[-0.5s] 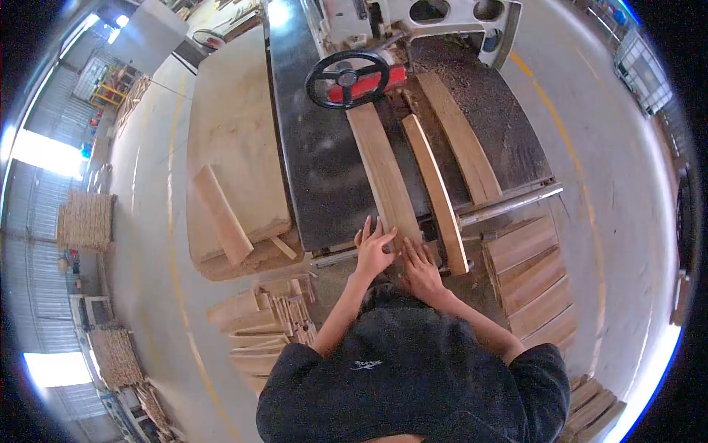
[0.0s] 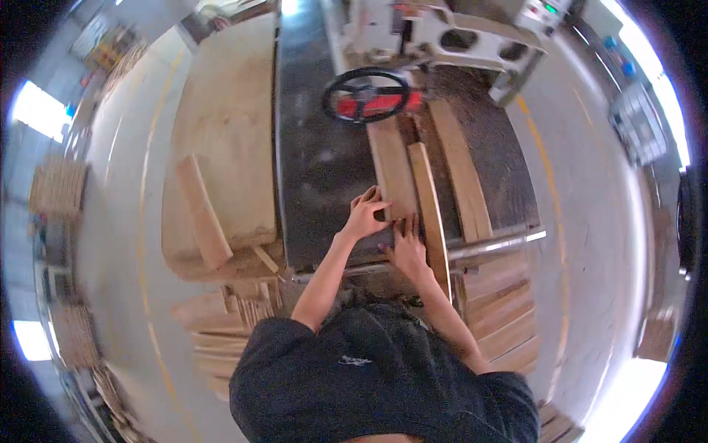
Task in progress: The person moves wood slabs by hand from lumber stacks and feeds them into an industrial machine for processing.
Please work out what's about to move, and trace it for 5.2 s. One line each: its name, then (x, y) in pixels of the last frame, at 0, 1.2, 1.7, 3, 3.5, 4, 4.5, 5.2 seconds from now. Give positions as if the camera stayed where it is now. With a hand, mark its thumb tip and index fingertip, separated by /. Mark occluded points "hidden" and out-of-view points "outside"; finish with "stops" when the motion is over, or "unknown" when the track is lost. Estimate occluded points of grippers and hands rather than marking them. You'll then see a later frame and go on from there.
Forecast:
long light-brown wood slab: (391, 164) (381, 135) hidden hidden hidden hidden hidden hidden
reddish-brown wood slab: (204, 212) (204, 212) (242, 221) (389, 167) (382, 138) hidden hidden hidden
left hand: (393, 223)/(392, 201) (265, 199)/(246, 193) (283, 261)/(252, 258) (389, 222)/(376, 185) (375, 182)/(365, 158) (366, 197)/(367, 186) (304, 232)/(295, 220) (280, 249)/(274, 249)
right hand: (382, 248)/(400, 220) (376, 174)/(386, 153) (382, 216)/(391, 199) (387, 245)/(399, 214) (379, 192)/(391, 159) (375, 179)/(382, 166) (368, 250)/(369, 234) (368, 247)/(368, 231)

